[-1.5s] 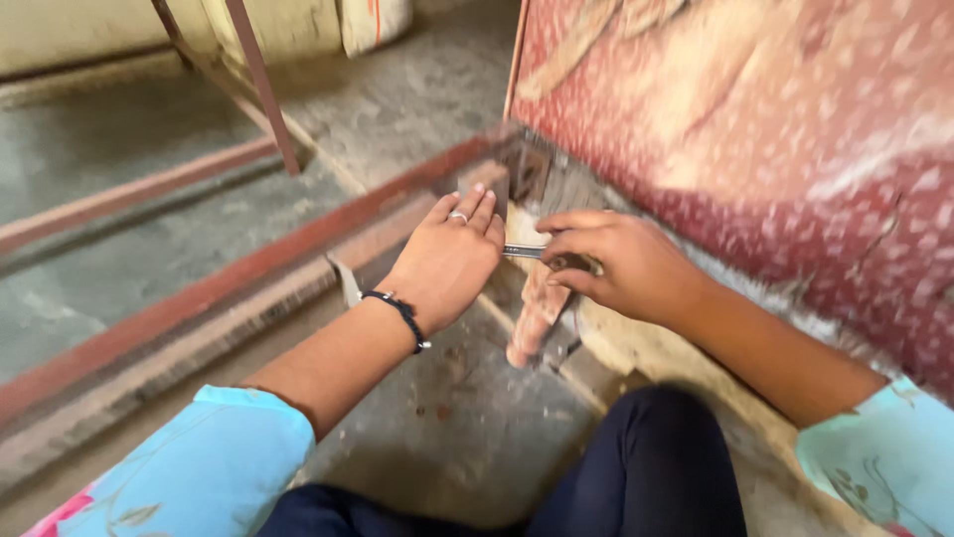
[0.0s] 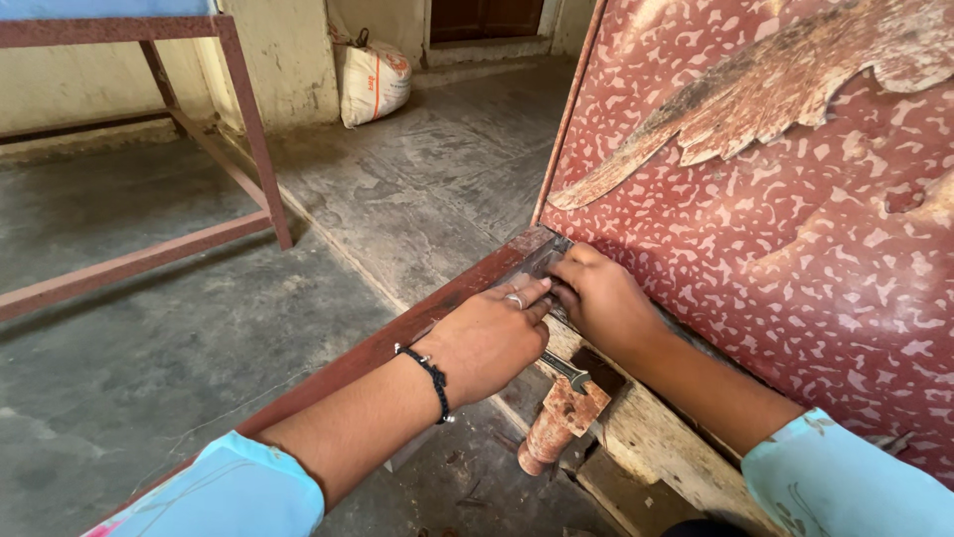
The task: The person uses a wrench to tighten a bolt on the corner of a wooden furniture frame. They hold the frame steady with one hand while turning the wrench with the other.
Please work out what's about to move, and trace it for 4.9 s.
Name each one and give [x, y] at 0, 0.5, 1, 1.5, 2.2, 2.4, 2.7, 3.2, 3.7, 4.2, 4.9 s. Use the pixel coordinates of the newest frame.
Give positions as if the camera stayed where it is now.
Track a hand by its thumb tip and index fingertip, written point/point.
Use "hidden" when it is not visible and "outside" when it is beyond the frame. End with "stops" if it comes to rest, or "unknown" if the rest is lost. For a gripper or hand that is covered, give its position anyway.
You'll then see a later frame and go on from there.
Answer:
steel open-ended wrench: [549, 359] [551, 359] [551, 359] [552, 358] [551, 360] [553, 359] [550, 360] [550, 363] [551, 367] [559, 352] [604, 269]
left hand: [522, 344]/[525, 331] [520, 346]/[524, 332] [519, 344]/[529, 323] [517, 342]/[530, 320] [516, 343]/[533, 321] [517, 344]/[532, 320] [517, 344]/[531, 322] [513, 345]/[528, 325] [511, 343]/[529, 325] [511, 338]/[537, 327] [539, 254]/[543, 200]
right hand: [559, 290]/[551, 271] [556, 296]/[552, 275] [556, 294]/[556, 280] [569, 290]/[551, 253] [580, 316]/[556, 280] [589, 346]/[555, 275] [593, 364]/[557, 275] [584, 341]/[567, 288] [575, 381]/[546, 337] [568, 368]/[545, 349] [615, 259]/[618, 265]

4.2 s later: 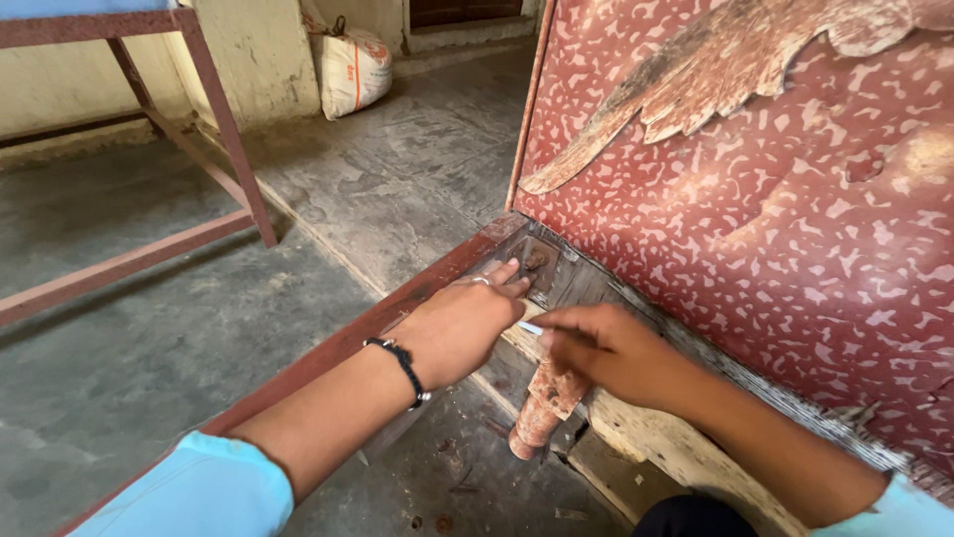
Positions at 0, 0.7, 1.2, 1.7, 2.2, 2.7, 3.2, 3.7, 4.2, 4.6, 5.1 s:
steel open-ended wrench: [538, 331] [578, 246] [577, 248] [573, 248] [566, 371] [573, 383] [580, 377] [562, 412] [553, 376] [559, 395] [550, 386]
left hand: [490, 320]/[517, 308] [518, 235]/[520, 181] [523, 230]/[534, 176] [524, 231]/[536, 173] [522, 230]/[530, 181] [524, 231]/[532, 179] [509, 149]/[537, 170] [502, 144]/[526, 173] [509, 151]/[533, 173] stops
right hand: [548, 347]/[525, 329] [588, 235]/[592, 242] [587, 238]/[593, 246] [591, 248]/[580, 240] [556, 307]/[537, 240] [554, 318]/[537, 260] [561, 295]/[553, 272] [545, 341]/[550, 256] [565, 322]/[546, 256] [561, 337]/[551, 263] [556, 326]/[551, 248]

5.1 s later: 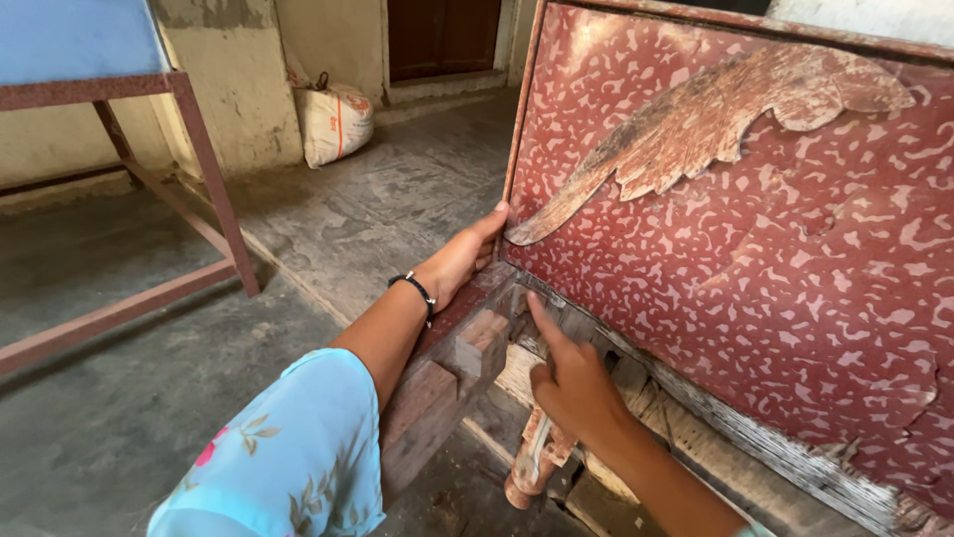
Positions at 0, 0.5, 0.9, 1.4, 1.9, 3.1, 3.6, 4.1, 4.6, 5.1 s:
steel open-ended wrench: [543, 433] [547, 348] [550, 276] [537, 263] [541, 284] [545, 337] [563, 366] [531, 257] [544, 268] [567, 332]
left hand: [501, 206]/[522, 225] [502, 206]/[517, 222] [491, 194]/[523, 223] [496, 194]/[517, 220] [498, 199]/[525, 219] [505, 203]/[523, 219] [507, 205]/[525, 218] [490, 194]/[515, 210] stops
right hand: [546, 372]/[539, 296] [545, 391]/[520, 364] [552, 255]/[554, 250] [535, 241]/[531, 238] [559, 281]/[562, 279] [541, 349]/[549, 351] [566, 377]/[559, 355] [534, 229]/[515, 218] [546, 261]/[552, 245] [601, 358]/[609, 370]

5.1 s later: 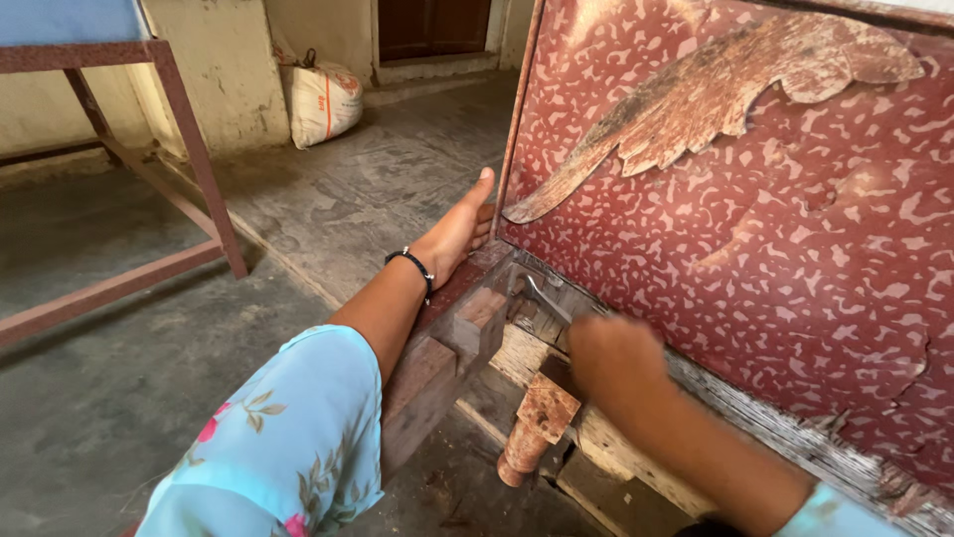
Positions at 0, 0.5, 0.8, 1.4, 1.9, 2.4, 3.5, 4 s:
steel open-ended wrench: [560, 310] [533, 330] [533, 325] [549, 324] [565, 243] [534, 235] [551, 276] [555, 311]
left hand: [484, 174]/[507, 207] [501, 183]/[512, 194] [534, 229]/[508, 205] [531, 263]/[497, 206] [502, 189]/[502, 216] [490, 179]/[500, 212] [483, 177]/[502, 202] [496, 180]/[497, 217]
right hand: [594, 335]/[601, 347] [531, 356]/[543, 372] [530, 360]/[551, 372] [568, 362]/[573, 364] [570, 227]/[582, 227] [530, 216]/[536, 213] [589, 277]/[595, 279] [578, 347]/[579, 348]

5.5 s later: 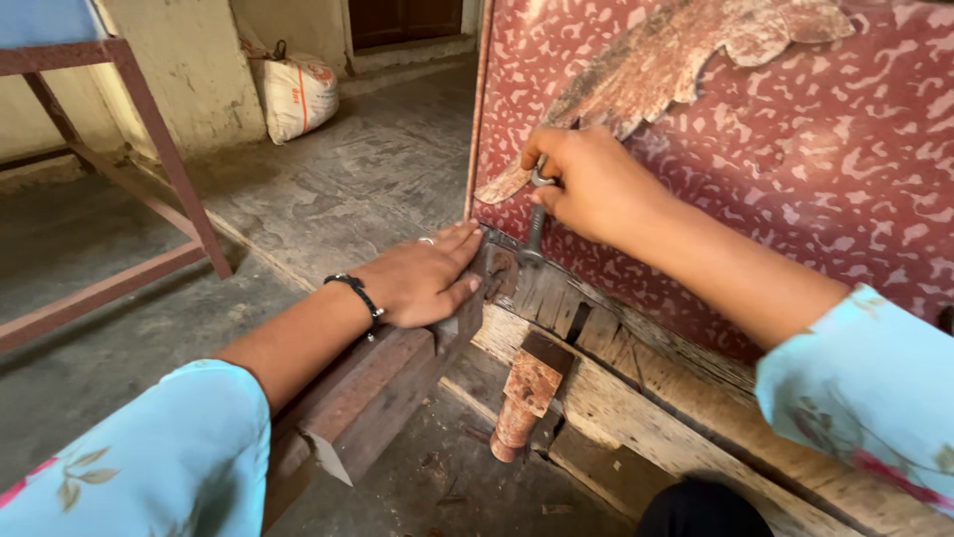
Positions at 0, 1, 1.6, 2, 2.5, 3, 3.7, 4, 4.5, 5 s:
steel open-ended wrench: [538, 218] [509, 238] [533, 272] [532, 298] [518, 298] [529, 297] [523, 254] [520, 231] [508, 221] [494, 229]
left hand: [472, 281]/[471, 231] [481, 300]/[475, 235] [480, 300]/[473, 235] [491, 296]/[475, 230] [492, 301]/[473, 233] [486, 298]/[470, 230] [480, 302]/[470, 231] stops
right hand: [533, 193]/[525, 169] [531, 207]/[523, 185] [550, 279]/[569, 277] [553, 323]/[556, 331] [533, 333]/[535, 338] [552, 310]/[540, 308] [531, 231]/[517, 223] [535, 204]/[524, 195] [504, 192]/[504, 190] [495, 191]/[482, 178]

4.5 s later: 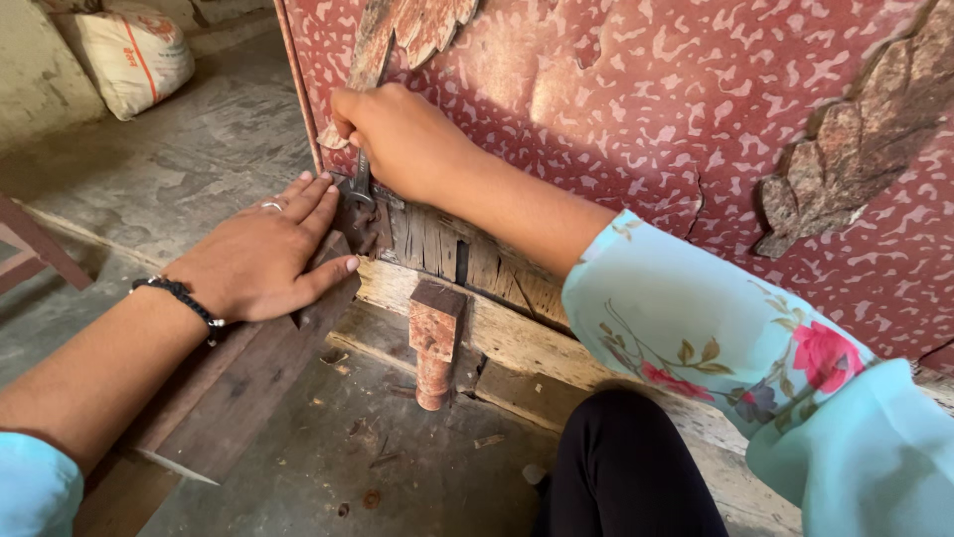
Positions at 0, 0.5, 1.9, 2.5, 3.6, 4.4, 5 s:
steel open-ended wrench: [362, 166] [355, 178] [398, 254] [413, 265] [395, 195] [393, 258] [350, 174]
right hand: [348, 133]/[348, 131] [346, 134]/[328, 121] [418, 298]/[419, 301] [446, 267]/[442, 267] [403, 187]/[431, 188] [401, 290]/[425, 297] [357, 134]/[334, 93]

